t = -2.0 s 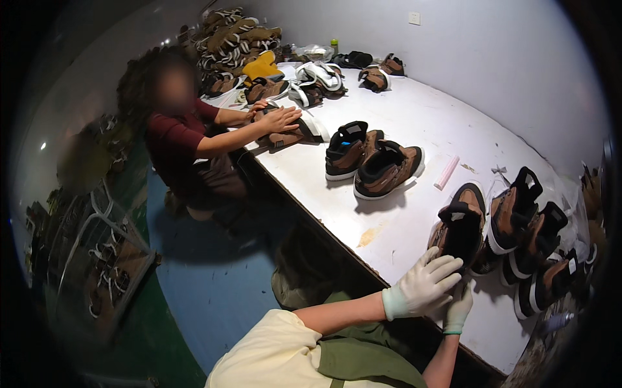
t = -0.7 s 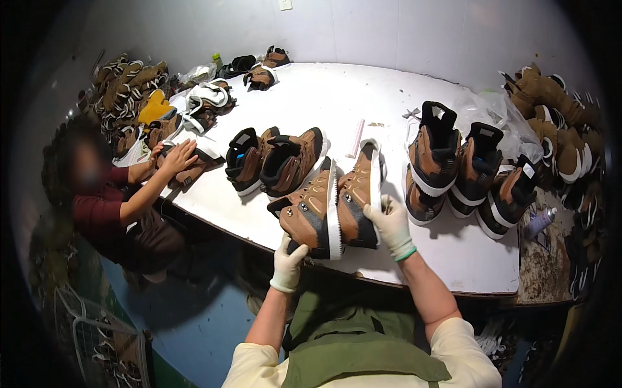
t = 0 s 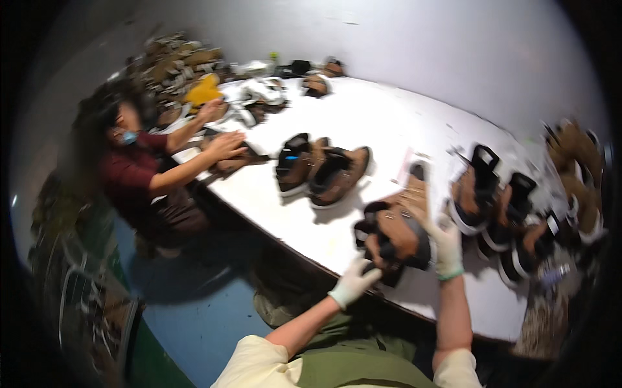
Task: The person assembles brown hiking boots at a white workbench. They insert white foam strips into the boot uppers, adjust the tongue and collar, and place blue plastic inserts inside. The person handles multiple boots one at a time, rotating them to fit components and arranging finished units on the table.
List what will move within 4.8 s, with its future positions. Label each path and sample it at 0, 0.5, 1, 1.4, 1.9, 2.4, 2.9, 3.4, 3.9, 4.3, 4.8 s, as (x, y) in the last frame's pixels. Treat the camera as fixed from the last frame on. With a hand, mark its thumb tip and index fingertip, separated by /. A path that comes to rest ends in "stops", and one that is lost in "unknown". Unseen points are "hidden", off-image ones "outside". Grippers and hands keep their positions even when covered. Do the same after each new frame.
brown high-top boot: (400, 236) (394, 220) stops
brown high-top boot: (413, 199) (385, 261) (364, 233) stops
left hand: (376, 273)/(371, 256) (375, 245)/(370, 221) (397, 259)/(392, 237) stops
right hand: (421, 221)/(418, 218) (408, 226)/(405, 223) (408, 235)/(407, 234) stops

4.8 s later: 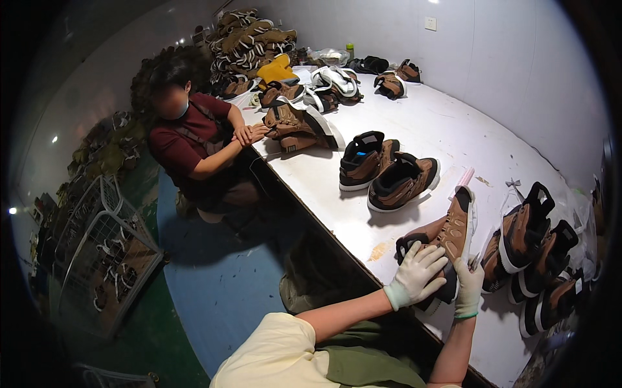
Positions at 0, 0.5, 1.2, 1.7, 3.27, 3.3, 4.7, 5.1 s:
brown high-top boot: (449, 242) (450, 244) (448, 243) (446, 241) (429, 243) (432, 243) (439, 234) (437, 232)
brown high-top boot: (413, 242) (413, 244) (414, 242) (417, 238) (465, 255) stops
right hand: (458, 259)/(457, 260) (458, 259)/(457, 259) (457, 260)/(456, 260) (451, 259)/(452, 261) (485, 270)/(474, 257) (480, 272)/(469, 261) (462, 284)/(469, 278) (452, 285)/(470, 276)

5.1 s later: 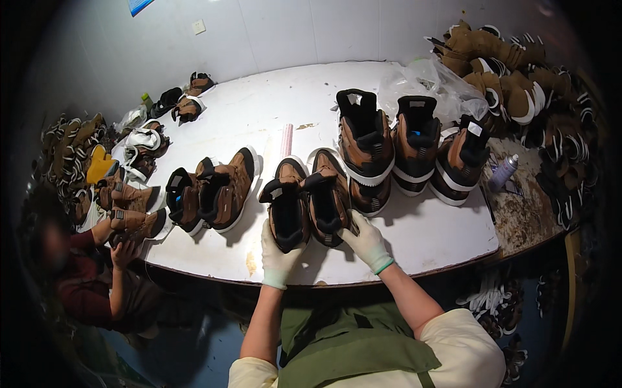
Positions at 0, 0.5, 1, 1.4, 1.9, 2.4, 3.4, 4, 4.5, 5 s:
brown high-top boot: (328, 199) (324, 200) (317, 200) (325, 202) (323, 203) (322, 212) (326, 216) stops
brown high-top boot: (365, 141) (365, 141) (365, 141) (365, 141) (365, 141) (365, 141) (365, 141) (365, 141) (353, 136) (355, 137)
left hand: (304, 243)/(268, 217) (298, 237)/(265, 213) (290, 238)/(264, 213) (308, 232)/(273, 211) (307, 231)/(273, 211) (288, 241)/(259, 219) (302, 241)/(261, 218) (322, 249)/(301, 220) (326, 260)/(311, 230) (321, 261)/(303, 231)
right hand: (341, 232)/(352, 211) (350, 215)/(351, 220) (339, 207)/(343, 213) (356, 204)/(352, 204) (354, 204)/(351, 204) (355, 212)/(354, 218) (361, 219)/(358, 219) (387, 200)/(387, 189) (358, 170)/(362, 147) (359, 147)/(363, 119)

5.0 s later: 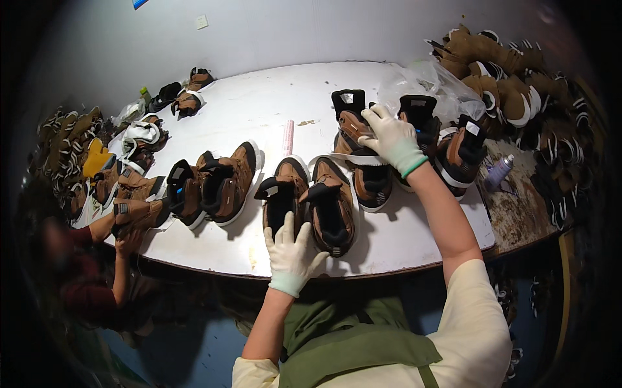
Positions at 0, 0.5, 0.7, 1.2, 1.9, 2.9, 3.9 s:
brown high-top boot: (284, 199) (283, 198) (284, 197) (282, 197) (286, 196) (269, 186) (372, 143)
brown high-top boot: (331, 207) (331, 207) (331, 207) (331, 207) (331, 207) (334, 207) (320, 198)
brown high-top boot: (358, 133) (371, 129) (370, 135) (370, 140) (370, 143) (372, 143) hidden
left hand: (324, 254)/(306, 224) (320, 250)/(306, 224) (320, 250)/(307, 224) (312, 247)/(300, 224) (298, 239)/(289, 218) (270, 228)/(244, 207) (359, 211)/(353, 186)
right hand: (362, 142)/(366, 116) (368, 138)/(385, 128) (363, 148)/(380, 139) (368, 151)/(383, 145) (376, 165)/(386, 139) (354, 223)/(359, 206) (399, 146)/(397, 121)

